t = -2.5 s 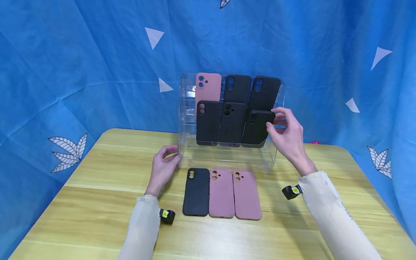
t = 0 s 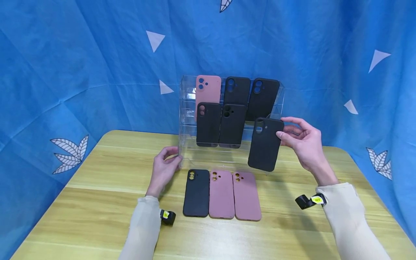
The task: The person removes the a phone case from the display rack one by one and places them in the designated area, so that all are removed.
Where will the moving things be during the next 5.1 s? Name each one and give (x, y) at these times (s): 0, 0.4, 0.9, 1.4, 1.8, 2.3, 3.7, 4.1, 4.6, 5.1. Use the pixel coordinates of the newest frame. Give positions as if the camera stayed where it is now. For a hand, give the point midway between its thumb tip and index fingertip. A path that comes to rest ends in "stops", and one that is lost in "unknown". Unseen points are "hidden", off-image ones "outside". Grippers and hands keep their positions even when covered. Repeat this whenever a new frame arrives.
black phone case: (266, 144) (267, 154) (270, 171) (276, 187) (276, 194) (274, 198) (272, 201) stops
right hand: (279, 126) (280, 136) (280, 152) (284, 167) (282, 173) (278, 178) (277, 177) (277, 166) (271, 154) (265, 144)

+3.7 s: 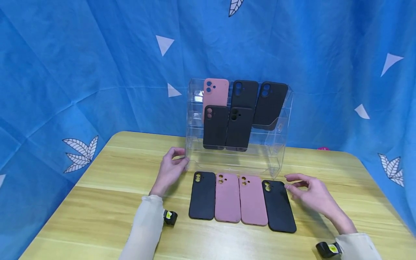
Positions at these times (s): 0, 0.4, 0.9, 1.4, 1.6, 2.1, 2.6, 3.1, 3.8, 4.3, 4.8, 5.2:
black phone case: (240, 129) (240, 129) (240, 129) (240, 129) (240, 129) (240, 129) (240, 129) (240, 129) (240, 129) (241, 129) (243, 126) (249, 122)
left hand: (189, 155) (190, 155) (189, 155) (189, 156) (188, 157) (189, 157) (189, 157) (189, 154) (190, 131) stops
right hand: (284, 181) (285, 170) (279, 158) (273, 147) (268, 142) (262, 131) (259, 124) (252, 117) (252, 116) (255, 118) (257, 116) (263, 110)

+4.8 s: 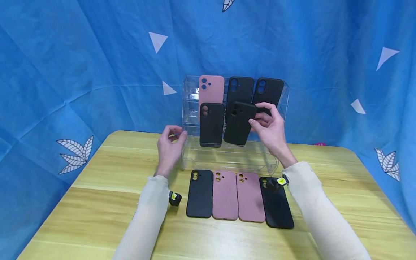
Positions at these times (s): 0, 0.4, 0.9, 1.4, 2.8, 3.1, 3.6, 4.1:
black phone case: (239, 123) (245, 119) (249, 121) (256, 129) (272, 160) (277, 167) (285, 179) (298, 189)
right hand: (253, 113) (259, 107) (263, 107) (270, 113) (283, 142) (286, 149) (294, 159) (304, 168)

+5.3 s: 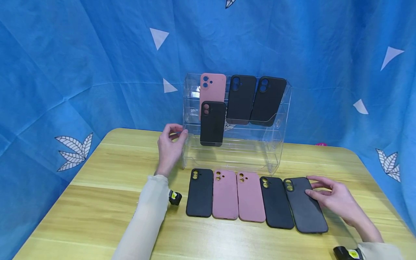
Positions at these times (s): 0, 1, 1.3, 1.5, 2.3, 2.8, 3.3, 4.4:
right hand: (305, 183) (305, 183) (305, 179) (303, 174) (284, 149) (267, 137) (254, 125) (230, 112)

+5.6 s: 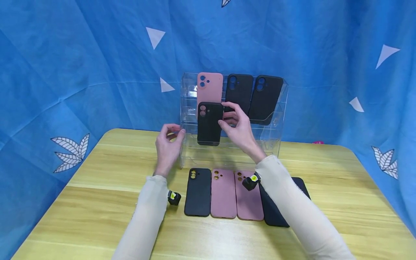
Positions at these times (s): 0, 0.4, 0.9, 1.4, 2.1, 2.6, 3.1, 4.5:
black phone case: (210, 123) (210, 122) (213, 116) (222, 121) (244, 138) (263, 148) (280, 160) (329, 198)
right hand: (222, 113) (222, 112) (229, 105) (238, 110) (260, 125) (277, 135) (295, 144) (335, 178)

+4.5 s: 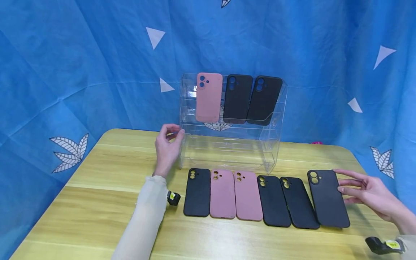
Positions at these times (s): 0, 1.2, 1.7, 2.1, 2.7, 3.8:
left hand: (183, 129) (184, 129) (183, 129) (183, 129) (183, 112) (200, 87)
right hand: (334, 178) (326, 185) (317, 165) (304, 151) (286, 138) (278, 132)

